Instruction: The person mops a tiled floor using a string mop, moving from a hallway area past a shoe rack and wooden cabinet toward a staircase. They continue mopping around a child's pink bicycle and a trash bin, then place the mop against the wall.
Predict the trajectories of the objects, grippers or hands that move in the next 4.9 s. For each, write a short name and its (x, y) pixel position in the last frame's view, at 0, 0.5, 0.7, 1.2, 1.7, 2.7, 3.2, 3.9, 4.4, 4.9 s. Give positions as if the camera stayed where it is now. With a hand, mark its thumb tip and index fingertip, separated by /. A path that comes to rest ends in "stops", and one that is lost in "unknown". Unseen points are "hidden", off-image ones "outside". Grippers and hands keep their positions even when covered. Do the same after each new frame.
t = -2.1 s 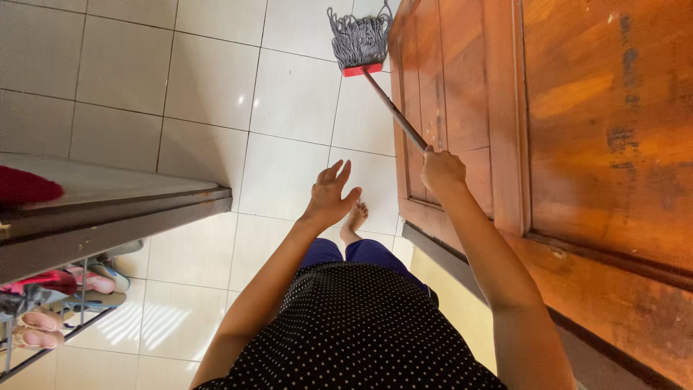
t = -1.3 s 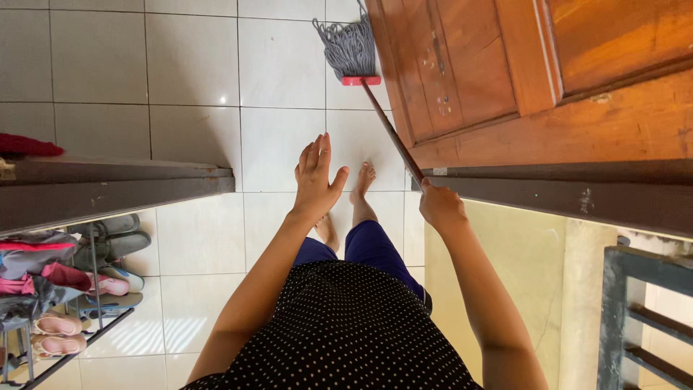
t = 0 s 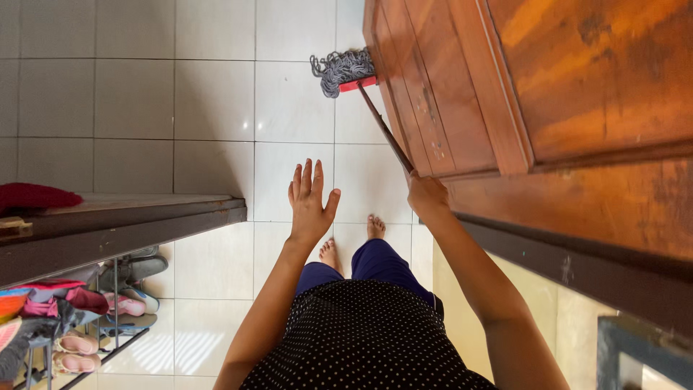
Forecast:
grey string mop with red clamp and brown handle: (358, 83) (355, 37) (355, 43) (345, 116) (332, 216) (314, 116) (303, 50) (297, 114) (292, 211) (287, 230)
left hand: (338, 191)/(318, 163) (343, 185)/(318, 161) (341, 200)/(316, 175) (331, 249)/(308, 224) (323, 290)/(302, 264) (282, 226)/(257, 203) (283, 212)/(255, 190) (281, 264)/(256, 240) (290, 297)/(269, 270) (271, 302)/(249, 278)
right hand: (419, 190)/(417, 171) (403, 138)/(402, 124) (411, 151)/(409, 136) (400, 210)/(397, 196) (403, 302)/(405, 288) (387, 190)/(384, 180) (369, 141)/(369, 125) (361, 205)/(355, 184) (362, 300)/(362, 275) (350, 305)/(356, 286)

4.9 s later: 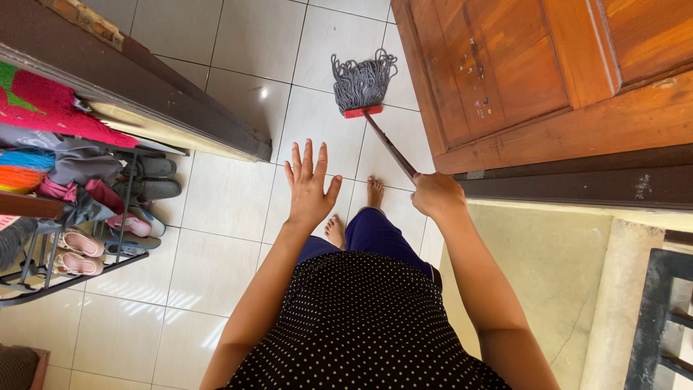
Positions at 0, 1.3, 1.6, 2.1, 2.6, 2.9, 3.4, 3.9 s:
grey string mop with red clamp and brown handle: (364, 112) outside outside (329, 64) (322, 115) (316, 107) (298, 26) outside
left hand: (339, 177)/(324, 146) (307, 96)/(284, 67) (307, 115)/(284, 87) (321, 156)/(302, 127) (318, 178)/(298, 146) (308, 170)/(286, 139) (288, 122)/(262, 94) (277, 78)/(247, 51)
right hand: (415, 197)/(420, 183) (395, 68)/(390, 50) (392, 90)/(387, 70) (407, 164)/(396, 142) (414, 175)/(402, 147) (390, 166)/(392, 162) (373, 95)/(372, 93) (357, 46)/(353, 30)

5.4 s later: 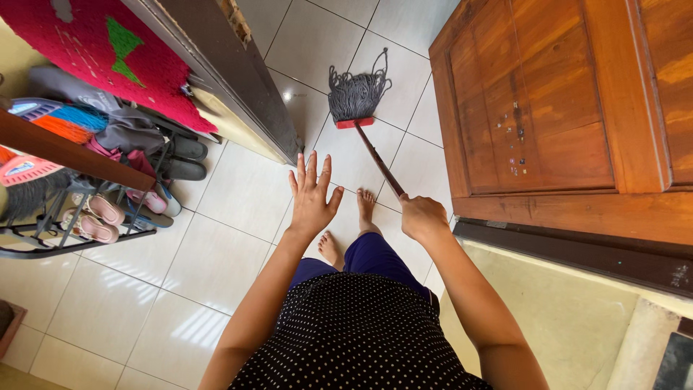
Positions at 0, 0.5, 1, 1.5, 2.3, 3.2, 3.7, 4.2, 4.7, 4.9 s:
grey string mop with red clamp and brown handle: (355, 122) (356, 112) (355, 32) outside outside (359, 129) (355, 114) (336, 33) outside outside
left hand: (340, 188)/(328, 158) (333, 176)/(319, 144) (340, 118)/(325, 87) (337, 84)/(316, 56) (342, 126)/(321, 100) (369, 196)/(353, 167) (358, 183)/(339, 155) (353, 119)/(330, 94) (353, 89)/(323, 70) (358, 90)/(328, 73)
right hand: (416, 215)/(407, 195) (401, 186)/(396, 179) (406, 110)/(402, 107) (387, 62)/(388, 53) (394, 106)/(390, 88) (440, 177)/(434, 165) (424, 162)/(423, 162) (412, 82)/(409, 84) (382, 40)/(376, 27) (385, 45)/(376, 30)

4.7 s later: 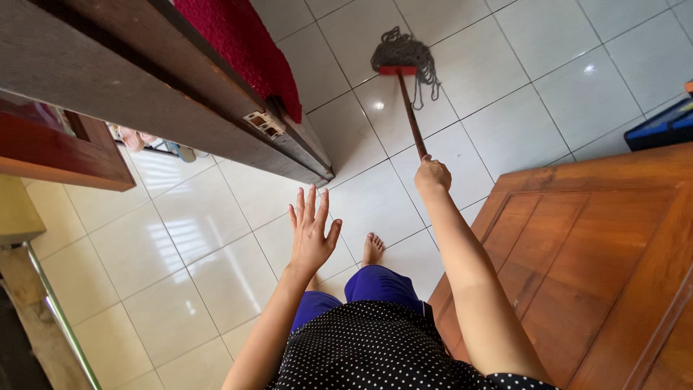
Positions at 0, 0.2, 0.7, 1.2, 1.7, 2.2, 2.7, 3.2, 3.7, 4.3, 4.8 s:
grey string mop with red clamp and brown handle: (398, 70) (397, 65) (385, 109) (361, 195) (342, 287) (341, 266) (342, 182) (337, 120) (336, 155) (345, 267) (354, 281)
left hand: (339, 221)/(325, 190) (344, 224)/(329, 194) (325, 269)/(312, 240) (315, 334)/(304, 306) (316, 362)/(306, 335) (305, 342)/(291, 316) (319, 292)/(301, 266) (319, 283)/(300, 258) (322, 312)/(305, 286) (339, 351)/(330, 323) (336, 351)/(327, 323)
right hand: (426, 172)/(431, 156) (427, 176)/(432, 157) (413, 211)/(421, 196) (398, 295)/(408, 278) (395, 377)/(397, 360) (391, 344)/(394, 336) (415, 249)/(414, 242) (398, 201)/(396, 183) (400, 241)/(396, 220) (421, 359)/(415, 333) (407, 365)/(409, 348)

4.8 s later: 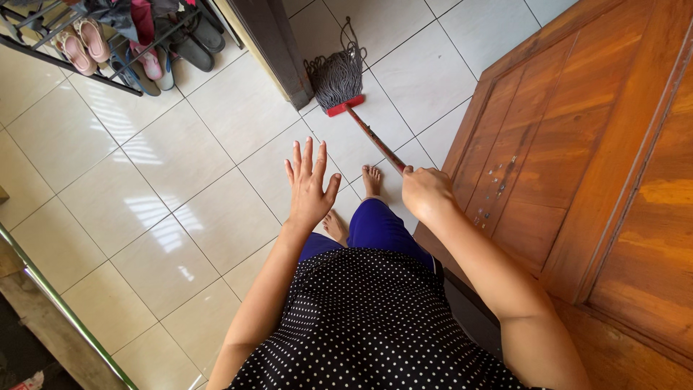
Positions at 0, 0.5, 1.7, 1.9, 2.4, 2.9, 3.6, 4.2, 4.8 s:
grey string mop with red clamp and brown handle: (346, 105) (336, 49) outside (294, 12) (311, 67) (307, 159) (281, 210) (299, 87) (307, 78)
left hand: (338, 175)/(324, 143) (334, 134)/(315, 103) (272, 125)/(254, 91) (259, 144)/(244, 110) (284, 180)/(279, 145) (277, 259)/(276, 228) (231, 283)/(227, 253) (206, 205)/(208, 174) (198, 192)/(201, 160)
right hand: (414, 180)/(413, 172) (423, 128)/(414, 114) (376, 105)/(375, 87) (370, 133)/(375, 118) (375, 199)/(384, 182) (334, 291)/(345, 270) (299, 327)/(312, 307) (297, 222)/(311, 200) (303, 210)/(315, 189)

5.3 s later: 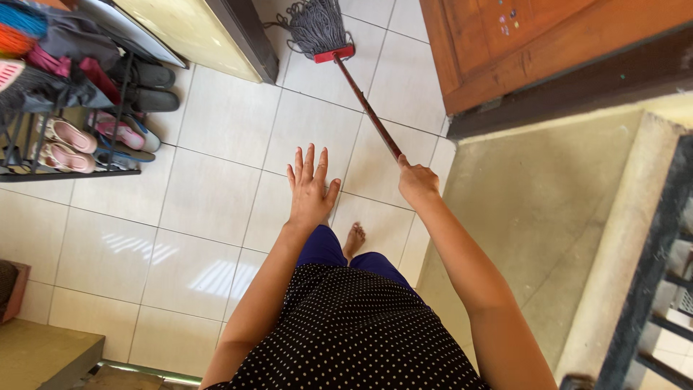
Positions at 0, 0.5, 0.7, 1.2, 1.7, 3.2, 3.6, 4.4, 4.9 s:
grey string mop with red clamp and brown handle: (335, 54) (364, 129) (364, 124) (351, 36) outside (400, 139) (402, 86) outside (414, 65)
left hand: (338, 181)/(325, 150) (365, 221)/(355, 192) (361, 217)/(350, 188) (331, 172)/(320, 141) (306, 136)/(294, 104) (373, 227)/(367, 196) (364, 195)/(358, 163) (340, 146)/(335, 110) (370, 187)/(366, 155)
right hand: (408, 175)/(404, 155) (426, 237)/(423, 213) (428, 231)/(423, 208) (401, 155)/(401, 133) (382, 104)/(386, 81) (430, 234)/(433, 213) (410, 199)/(415, 172) (415, 123)/(421, 106) (435, 181)/(437, 162)

